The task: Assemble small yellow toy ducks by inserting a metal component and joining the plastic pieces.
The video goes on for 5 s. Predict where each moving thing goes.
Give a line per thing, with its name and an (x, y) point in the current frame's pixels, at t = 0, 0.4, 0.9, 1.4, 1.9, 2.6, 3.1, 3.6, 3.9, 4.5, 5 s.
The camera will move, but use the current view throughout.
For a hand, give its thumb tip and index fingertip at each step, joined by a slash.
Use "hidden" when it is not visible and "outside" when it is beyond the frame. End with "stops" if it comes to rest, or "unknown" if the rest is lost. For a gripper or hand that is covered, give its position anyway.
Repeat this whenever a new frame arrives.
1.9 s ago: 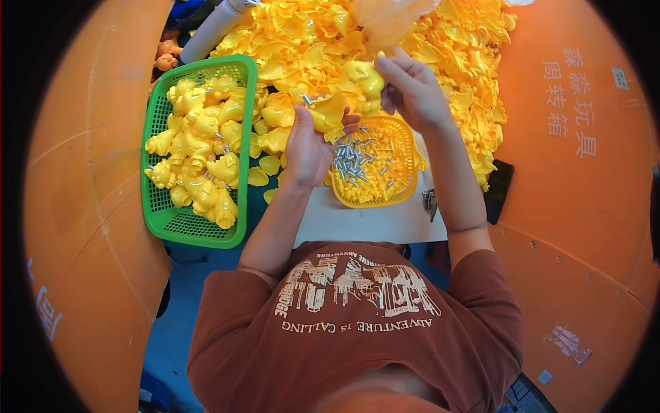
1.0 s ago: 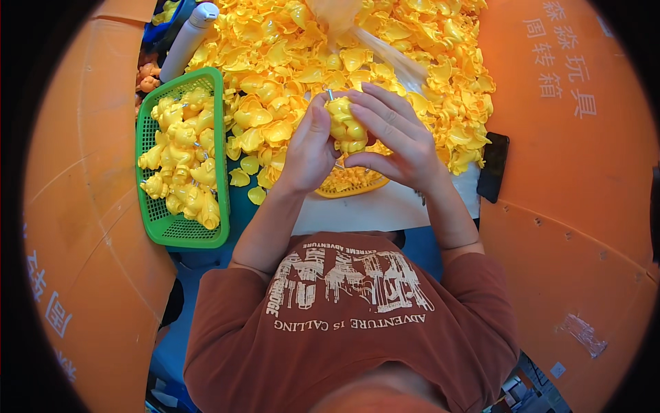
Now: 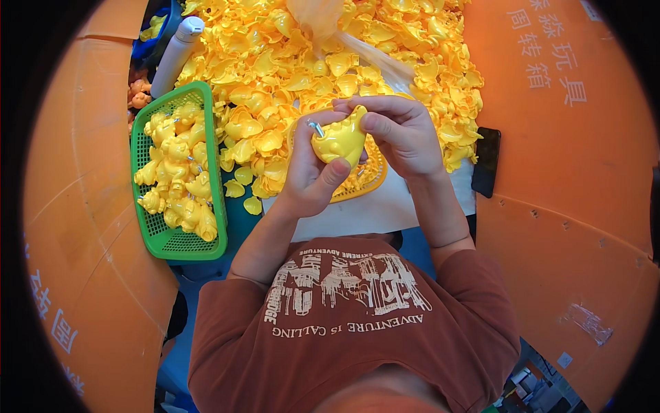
yellow duck shell with metal pin: (339, 139) (343, 144) (347, 128) (345, 121) (346, 117) (343, 124) (320, 103) (310, 113) (314, 117) (348, 116) (345, 118)
yellow duck front shell half: (341, 141) (345, 146) (348, 130) (347, 122) (348, 118) (344, 120) (324, 99) (317, 106) (317, 114) (349, 117) (346, 120)
left hand: (342, 165)/(339, 118) (356, 172)/(339, 121) (361, 149)/(340, 105) (343, 131)/(330, 106) (338, 130)/(330, 102) (338, 133)/(330, 106) (287, 104)/(323, 85) (264, 114)/(315, 84) (299, 115)/(310, 95) (367, 148)/(328, 92) (370, 130)/(340, 103)
right hand: (366, 115)/(349, 100) (368, 124)/(355, 109) (376, 103)/(363, 91) (364, 88)/(355, 79) (350, 141)/(355, 82) (343, 161)/(344, 96) (326, 133)/(343, 95) (322, 141)/(339, 111) (335, 137)/(355, 101) (379, 85)/(340, 81) (370, 88)/(345, 90)

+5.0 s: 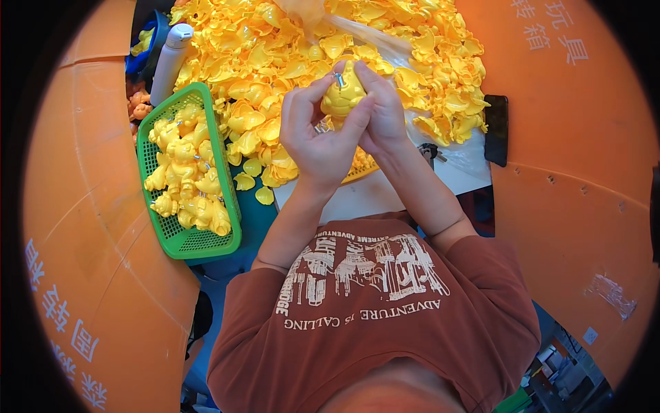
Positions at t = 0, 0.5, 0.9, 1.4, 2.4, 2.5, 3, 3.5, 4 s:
yellow duck shell with metal pin: (343, 95) (345, 86) (342, 79) (340, 92) (326, 103) (329, 100) (326, 103) (326, 94) (329, 94)
yellow duck front shell half: (344, 97) (345, 87) (343, 80) (342, 92) (328, 103) (331, 99) (327, 103) (328, 93) (330, 94)
left hand: (370, 104)/(335, 81) (353, 92)/(332, 72) (343, 79)/(330, 62) (328, 85)/(342, 61) (303, 91)/(319, 64) (314, 83)/(325, 59) (296, 76)/(317, 62) (315, 75)/(310, 50) (305, 66)/(302, 53)
right hand: (365, 62)/(340, 68) (371, 65)/(351, 55) (368, 61)/(351, 50) (341, 53)/(325, 62) (341, 87)/(331, 77) (344, 85)/(331, 77) (341, 88)/(330, 90) (345, 75)/(330, 74) (345, 80)/(327, 77)

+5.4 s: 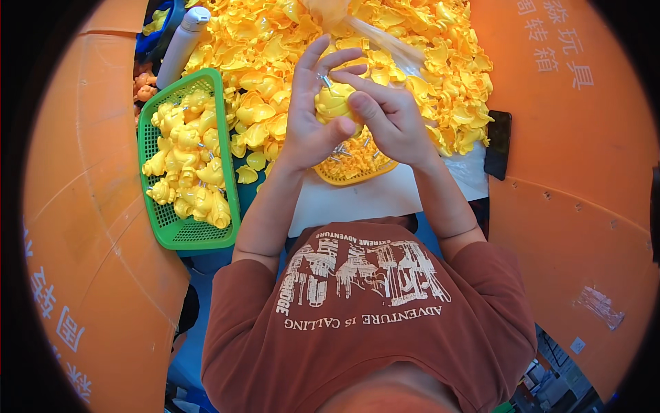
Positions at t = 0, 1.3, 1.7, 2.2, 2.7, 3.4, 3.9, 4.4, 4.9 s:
yellow duck shell with metal pin: (336, 104) (340, 108) (348, 103) (346, 100) (347, 97) (349, 96) (337, 92) (365, 76) (356, 85)
yellow duck front shell half: (337, 104) (341, 108) (349, 103) (347, 100) (349, 97) (351, 96) (339, 92) (365, 76) (356, 85)
left hand: (357, 120)/(327, 40) (278, 73)/(345, 85) (321, 60)/(345, 79) (324, 56)/(338, 71) (308, 44)/(340, 65) (334, 50)/(342, 58) (282, 55)/(334, 65) (314, 62)/(354, 48) (317, 79)/(336, 58)
right hand: (355, 98)/(337, 80) (360, 96)/(342, 97) (362, 88)/(355, 107) (362, 83)/(340, 77) (371, 95)/(346, 75) (354, 120)/(344, 71) (340, 114)/(351, 77) (368, 98)/(382, 57) (367, 105)/(373, 72)

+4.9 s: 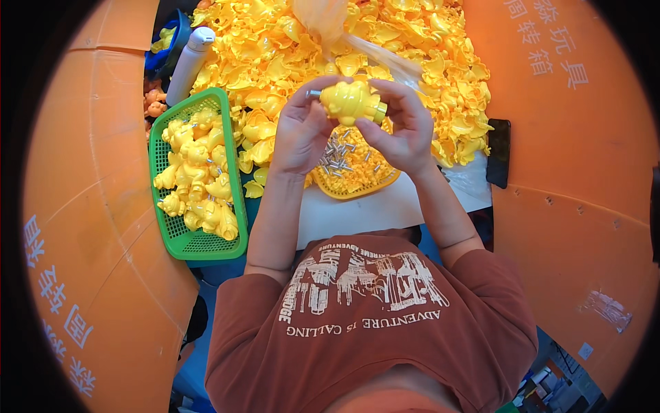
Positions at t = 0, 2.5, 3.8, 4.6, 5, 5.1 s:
hollow yellow duck shell half: hidden (414, 48) (441, 27) (338, 98) (262, 126) (274, 131)
left hand: (313, 98)/(331, 77) outside outside (332, 98)/(330, 88) (273, 128)/(265, 118) (277, 131)/(270, 122)
right hand: (361, 120)/(367, 88) (427, 45)/(428, 38) (441, 34)/(441, 27) (346, 122)/(337, 92) (369, 104)/(368, 96) (356, 122)/(360, 117)

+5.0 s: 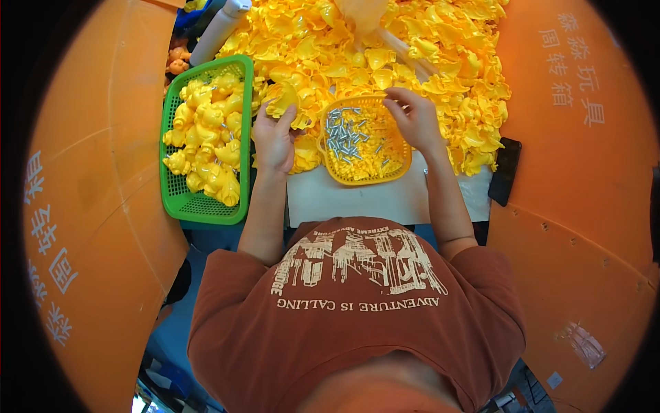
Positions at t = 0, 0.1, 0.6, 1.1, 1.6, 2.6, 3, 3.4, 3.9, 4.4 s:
hollow yellow duck shell half: (282, 101) (292, 109) (317, 112) (357, 91) (359, 99) (366, 103) (357, 97) (356, 103) (353, 105) (343, 135)
small yellow plastic insert: hidden hidden hidden (388, 85) (371, 89) (376, 102) (371, 96) (368, 104) (366, 103) hidden
left hand: (293, 106)/(286, 95) (295, 109)/(290, 99) (317, 111)/(316, 99) (351, 93)/(353, 79) (359, 100)/(359, 87) (367, 107)/(365, 99) (363, 99)/(361, 91) (365, 102)/(362, 95) (362, 109)/(361, 102) (350, 140)/(347, 129)
right hand: (389, 100)/(389, 92) (373, 115)/(378, 111) (364, 123)/(368, 123) (393, 92)/(395, 83) (381, 97)/(381, 90) (381, 105)/(383, 98) (378, 106)/(377, 99) (379, 111)/(376, 102) (375, 115)/(373, 107) (360, 137)/(356, 118)

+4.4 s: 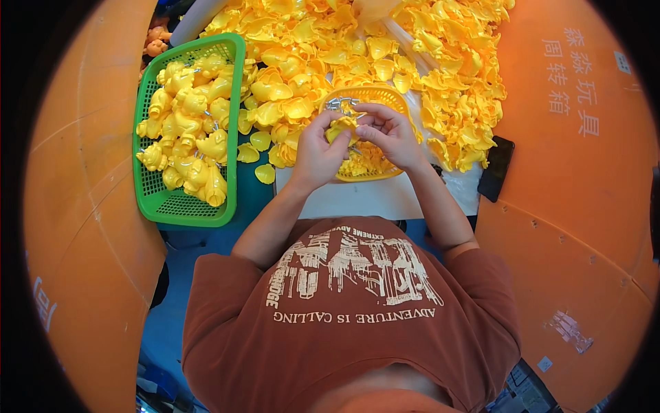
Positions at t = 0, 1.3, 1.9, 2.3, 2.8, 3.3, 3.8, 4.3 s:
hollow yellow duck shell half: (342, 126) (287, 35) (286, 34) (346, 50) (358, 82) (354, 84) (360, 92) (365, 116)
small metal pin: hidden hidden hidden hidden (387, 83) (354, 76) (355, 72) (362, 85)
left hand: (351, 131)/(346, 120) (293, 27)/(292, 16) (292, 26)/(290, 17) (351, 47)/(347, 38) (358, 80)/(359, 74) (352, 81)/(354, 77) (354, 84)/(363, 77) (363, 86)/(374, 99)
right hand: (362, 129)/(357, 108) (375, 81)/(380, 73) (359, 111)/(358, 105) (350, 107)/(356, 106) (390, 89)/(386, 81) (364, 74)/(356, 61) (366, 68)/(355, 58) (369, 84)/(362, 77)

